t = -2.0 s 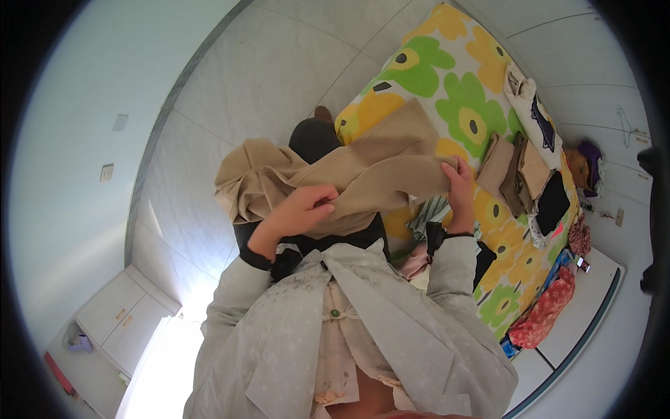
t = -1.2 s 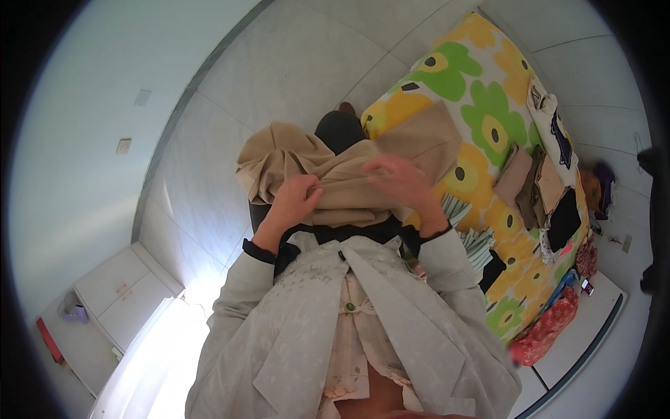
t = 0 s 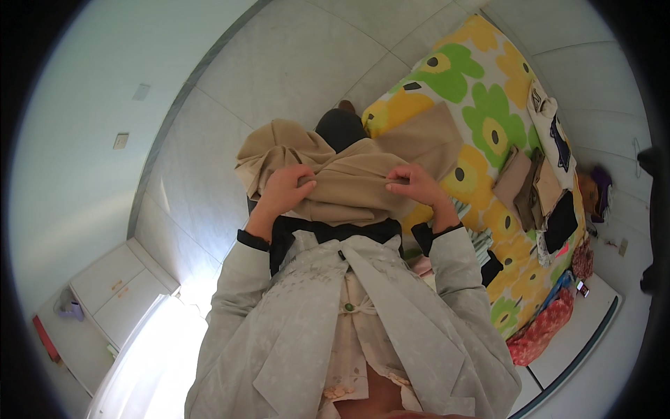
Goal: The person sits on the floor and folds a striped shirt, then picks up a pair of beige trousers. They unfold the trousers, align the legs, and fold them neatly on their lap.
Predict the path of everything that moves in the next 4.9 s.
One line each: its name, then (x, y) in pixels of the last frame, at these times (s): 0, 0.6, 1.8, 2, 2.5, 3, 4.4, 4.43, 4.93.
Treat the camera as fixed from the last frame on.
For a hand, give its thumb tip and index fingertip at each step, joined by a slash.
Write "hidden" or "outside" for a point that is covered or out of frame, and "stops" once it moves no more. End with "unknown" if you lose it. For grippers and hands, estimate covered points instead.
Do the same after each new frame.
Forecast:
beige trousers: (351, 178) (354, 172) (358, 171) (359, 172) (364, 173) (365, 174) (347, 179) stops
left hand: (314, 184)/(309, 180) (379, 188)/(376, 186) (403, 182)/(401, 182) (392, 181)/(391, 183) (353, 180)/(350, 181) (336, 187)/(334, 187) (314, 197)/(305, 199) (314, 196)/(305, 198) (299, 184)/(297, 185)
right hand: (390, 189)/(390, 184) (394, 192)/(392, 188) (426, 175)/(421, 175) (434, 172)/(429, 170) (472, 170)/(466, 165) (507, 175)/(502, 168) (353, 182)/(352, 178) (350, 184)/(349, 180) (375, 169)/(376, 171)

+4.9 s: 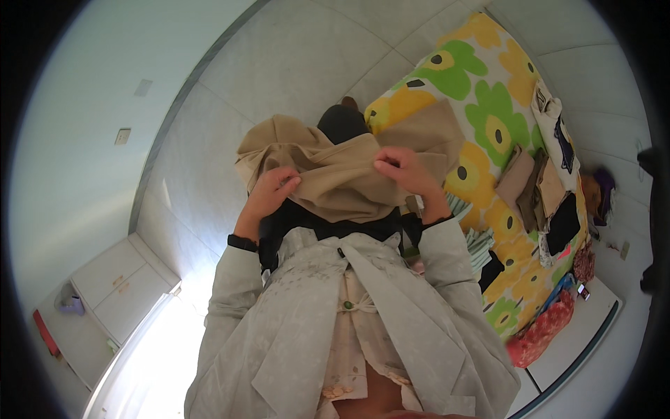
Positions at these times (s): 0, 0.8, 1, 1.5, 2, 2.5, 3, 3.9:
left hand: (299, 181)/(297, 181) (293, 169)/(280, 174) (279, 175)/(266, 181) (275, 202)/(263, 207) (258, 199)/(251, 201) (244, 178)/(249, 182) stops
right hand: (376, 166)/(377, 168) (419, 168)/(417, 173) (416, 168)/(416, 173) (418, 184)/(420, 187) (400, 162)/(403, 163) (418, 162)/(419, 164) (422, 163)/(423, 167) (418, 172)/(420, 172)

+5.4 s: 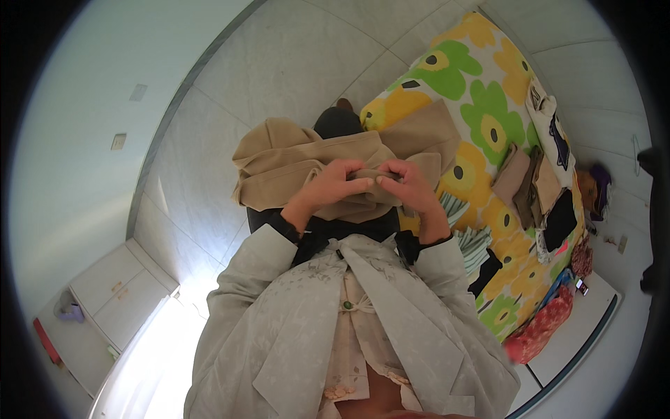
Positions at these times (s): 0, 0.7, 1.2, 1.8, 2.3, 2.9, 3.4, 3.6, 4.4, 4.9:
left hand: (363, 182)/(366, 186) (363, 182)/(364, 181) (358, 182)/(361, 182) (356, 183)/(360, 183) (361, 186)/(359, 187) (342, 183)/(344, 185) (346, 183)/(342, 186) (333, 179)/(332, 181) (322, 173)/(317, 184) (333, 181)/(327, 179)
right hand: (381, 181)/(383, 181) (380, 182)/(382, 182) (381, 182)/(383, 185) (379, 181)/(386, 187) (378, 180)/(383, 185) (380, 181)/(385, 187) (361, 181)/(364, 183) (369, 180)/(374, 185) (358, 173)/(360, 166) (348, 176)/(351, 177)

